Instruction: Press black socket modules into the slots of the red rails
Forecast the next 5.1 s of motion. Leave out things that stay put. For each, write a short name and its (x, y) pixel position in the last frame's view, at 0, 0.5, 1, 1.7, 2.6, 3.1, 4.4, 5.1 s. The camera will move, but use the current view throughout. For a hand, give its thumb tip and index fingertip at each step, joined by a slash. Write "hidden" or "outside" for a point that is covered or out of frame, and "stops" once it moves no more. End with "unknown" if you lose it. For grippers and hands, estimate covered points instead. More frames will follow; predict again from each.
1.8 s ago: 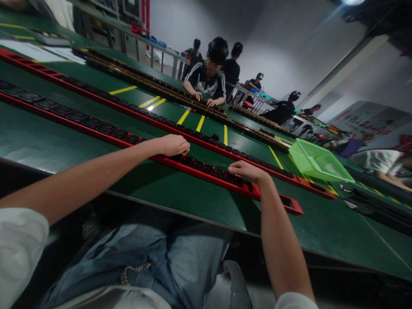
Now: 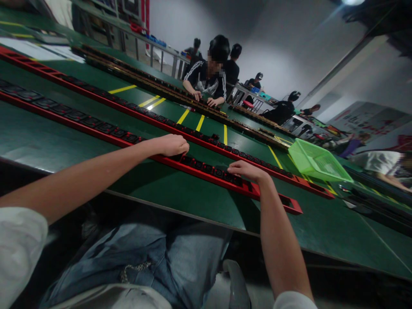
left hand: (188, 148)/(181, 155) (195, 142)/(184, 155) (191, 146)/(183, 155) (193, 149)/(186, 155) (186, 147)/(183, 153) (180, 146)/(179, 150) (184, 139)/(188, 146) (187, 144)/(197, 148)
right hand: (226, 171)/(235, 175) (228, 172)/(234, 176) (232, 178)/(232, 176) stops

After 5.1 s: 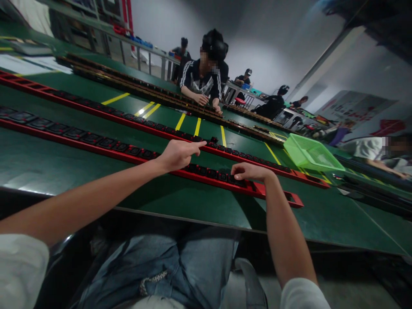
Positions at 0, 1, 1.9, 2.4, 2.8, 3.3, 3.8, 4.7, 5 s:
left hand: (189, 152)/(199, 154) (205, 176)/(208, 173) (206, 175)/(203, 171) (206, 175)/(212, 169) (205, 181)/(216, 174) (204, 179)/(210, 173) stops
right hand: (233, 180)/(232, 177) (218, 176)/(218, 175) (218, 176)/(219, 174) (218, 176)/(218, 174) (218, 175)/(217, 173) (215, 174)/(217, 173) stops

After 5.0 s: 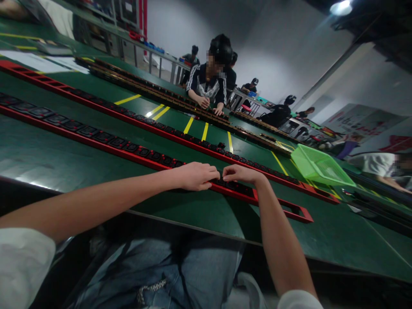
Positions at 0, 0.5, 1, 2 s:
left hand: (211, 185)/(217, 181) (211, 185)/(216, 182) (211, 185)/(220, 180) (209, 200)/(211, 196)
right hand: (222, 181)/(224, 181) (222, 181)/(224, 181) (222, 182)/(224, 181) (215, 196)/(196, 189)

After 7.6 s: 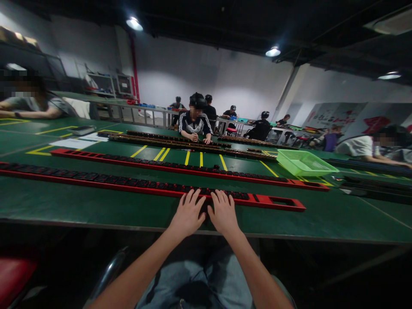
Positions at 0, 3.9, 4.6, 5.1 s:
left hand: (204, 212)/(205, 198) (18, 238)/outside outside outside

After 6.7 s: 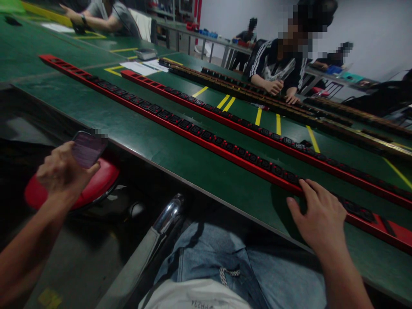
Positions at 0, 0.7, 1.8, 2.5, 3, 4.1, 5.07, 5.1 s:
smartphone: (88, 150) (86, 151) (85, 153) (98, 160) (99, 159) hidden hidden hidden
left hand: (98, 159)/(70, 141) (102, 160)/(65, 138) (102, 159)/(67, 143) (114, 163)/(87, 158) (111, 158)/(98, 145) (235, 159)/(226, 146) (254, 151)/(237, 152) (253, 151)/(236, 151)
right hand: (292, 195)/(298, 178) (291, 195)/(298, 179) (292, 195)/(300, 180) (293, 196)/(300, 181) (293, 198)/(299, 181) (331, 204)/(332, 189) (342, 215)/(348, 199) (342, 215)/(348, 199)

